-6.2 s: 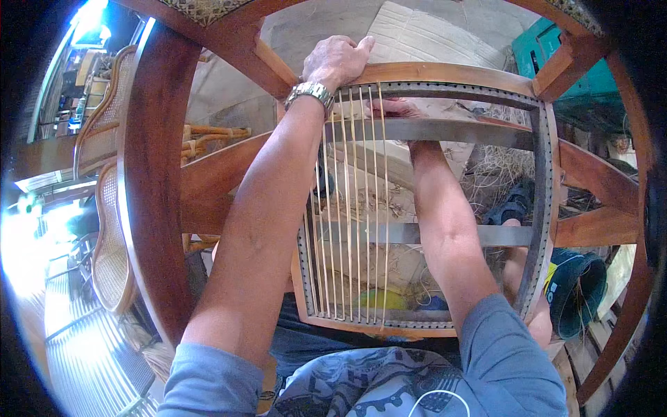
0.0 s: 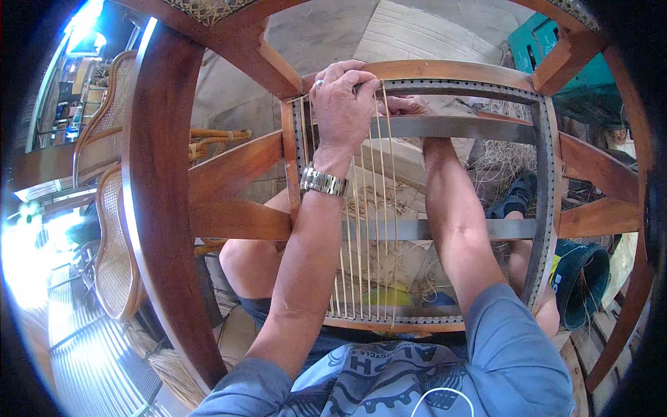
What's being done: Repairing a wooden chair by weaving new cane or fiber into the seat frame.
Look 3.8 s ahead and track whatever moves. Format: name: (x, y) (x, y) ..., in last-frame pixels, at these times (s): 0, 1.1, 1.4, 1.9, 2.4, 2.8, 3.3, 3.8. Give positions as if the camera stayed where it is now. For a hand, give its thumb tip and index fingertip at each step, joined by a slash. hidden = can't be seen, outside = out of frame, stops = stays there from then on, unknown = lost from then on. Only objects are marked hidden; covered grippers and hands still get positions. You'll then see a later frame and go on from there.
short cane strand: (390, 141) (336, 37) (384, 118) (393, 64) (415, 91) (436, 148) (390, 179) (400, 197)
left hand: (375, 82)/(371, 79) (366, 85)/(355, 64) (353, 56)/(350, 48) (382, 79)/(366, 65) (360, 64)/(364, 64) (373, 70)/(371, 76) (383, 239)/(390, 231) (401, 279)/(409, 268)
right hand: (387, 105)/(381, 104) (391, 100)/(382, 102) (383, 119)/(381, 122) (392, 169)/(397, 161) (493, 195)/(499, 200) (491, 193)/(499, 202) (443, 118)/(445, 106) (386, 77)/(393, 73)

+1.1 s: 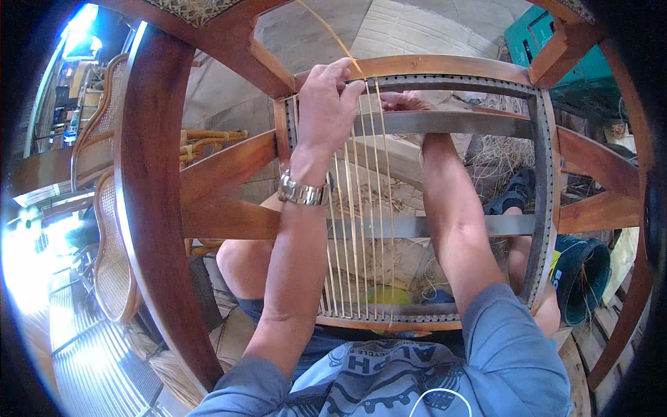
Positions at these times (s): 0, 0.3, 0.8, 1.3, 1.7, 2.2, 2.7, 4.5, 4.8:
short cane strand: (333, 34) (383, 115) (391, 61) (413, 88) (435, 144) (388, 177) (399, 194) (382, 194) (378, 173)
left hand: (364, 82)/(352, 61) (349, 53)/(347, 45) (380, 76)/(364, 62) (358, 61)/(362, 61) (371, 67)/(369, 73) (382, 237)/(389, 229) (400, 277)/(408, 266) (381, 319)/(386, 313) (358, 206)/(350, 186)
right hand: (390, 97)/(381, 99) (383, 117)/(381, 120) (392, 167)/(397, 159) (494, 193)/(500, 197) (491, 190)/(499, 199) (441, 114)/(444, 102) (384, 74)/(391, 70) (393, 209)/(399, 208) (446, 280)/(441, 271)

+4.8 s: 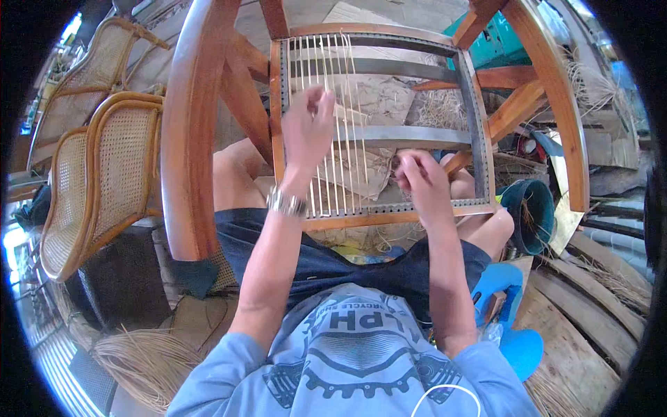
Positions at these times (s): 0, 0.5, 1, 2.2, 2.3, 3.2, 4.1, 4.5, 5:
short cane strand: (348, 73) (316, 64) (326, 74) (356, 71) (351, 76) (349, 62) (331, 89) (367, 96) (353, 103)
blue sponge block: hidden (516, 299) (516, 299) (373, 134) (383, 159) (413, 122) (523, 285) (518, 295) (518, 295)
left hand: (334, 94)/(324, 90) (313, 55)/(314, 59) (305, 81)/(308, 87) (360, 98)/(373, 100) (365, 111)/(379, 114) (328, 111)/(338, 108) (302, 146)/(311, 133) (337, 145)/(351, 145) (323, 163)/(338, 160)
right hand: (408, 159)/(401, 159) (499, 307)/(496, 304) (469, 308)/(469, 309) (374, 142)/(388, 118) (378, 168)/(388, 140) (402, 121)/(422, 100) (523, 277)/(528, 282) (403, 190)/(408, 163) (533, 222)/(528, 220)

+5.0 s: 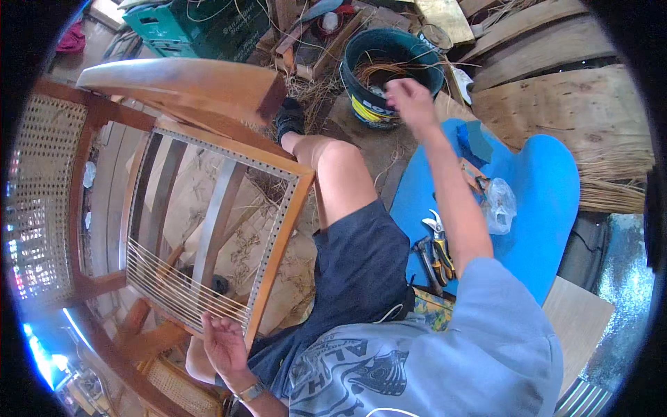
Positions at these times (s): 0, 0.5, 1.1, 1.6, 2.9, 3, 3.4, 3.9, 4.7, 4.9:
coiled bundle of cane: (384, 71) (386, 79) (393, 64) (401, 60) (360, 46) (373, 42) (372, 48) (404, 33) (424, 42) (413, 46)
left hand: (202, 325)/(204, 313) (205, 334)/(208, 325) (213, 332)/(223, 330) (293, 263)/(299, 267) (344, 141)/(343, 137) (347, 140)/(345, 136) (346, 139)/(345, 135) (347, 137)/(345, 134) (341, 127)/(339, 124) (334, 100)/(313, 98)
right hand: (385, 86)/(383, 88) (350, 75)/(354, 80) (426, 50)/(409, 50) (459, 56)/(429, 51) (360, 93)/(348, 82) (372, 88)/(355, 80) (388, 92)/(370, 79) (400, 30)/(398, 30) (465, 46)/(452, 43) (471, 56)/(462, 55)

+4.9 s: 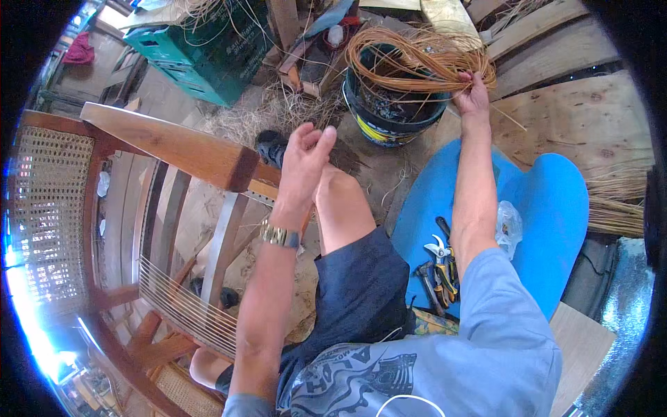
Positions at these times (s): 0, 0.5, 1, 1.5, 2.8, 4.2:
coiled bundle of cane: (419, 63) (401, 82) (445, 109) (443, 110) (428, 102) (439, 108)
left hand: (332, 131)/(314, 125) (350, 90)/(348, 88) (425, 209)/(409, 169) (408, 196)/(398, 175) (419, 205)/(418, 200) (408, 180)/(402, 171)
right hand: (480, 71)/(470, 70) (472, 58)/(442, 60) (457, 98)/(454, 92) (460, 94)/(461, 87) (451, 79)/(453, 72) (456, 80)/(455, 67)

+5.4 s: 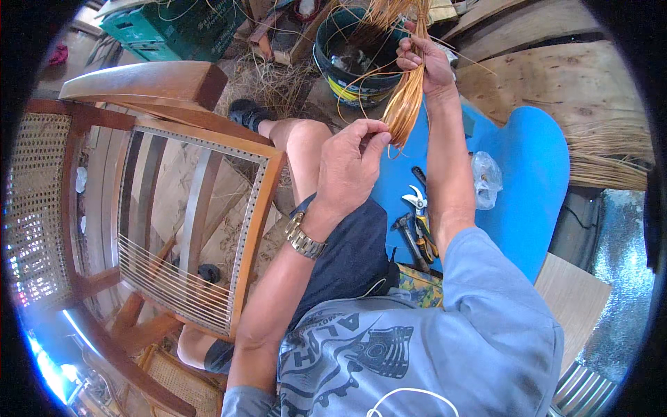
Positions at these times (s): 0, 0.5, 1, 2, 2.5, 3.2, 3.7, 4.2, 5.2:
coiled bundle of cane: (409, 78) (406, 82) (409, 85) (398, 91) (397, 93) (356, 34) (345, 21) (350, 12) (394, 30)
long cane strand: hidden hidden hidden hidden (381, 119) (322, 149) (265, 255) (313, 256) (239, 340)
left hand: (386, 137)/(385, 131) (377, 137)/(375, 132) (381, 134)/(377, 127) (389, 147)/(385, 142) (385, 141)/(385, 142) (282, 229)/(281, 234) (237, 413)/outside (259, 416)/(257, 411) (263, 389)/(277, 391)
right hand: (416, 37)/(405, 24) (417, 36)/(402, 19) (416, 37)/(400, 19) (401, 44)/(385, 24) (401, 44)/(383, 25) outside/(387, 2) outside outside outside

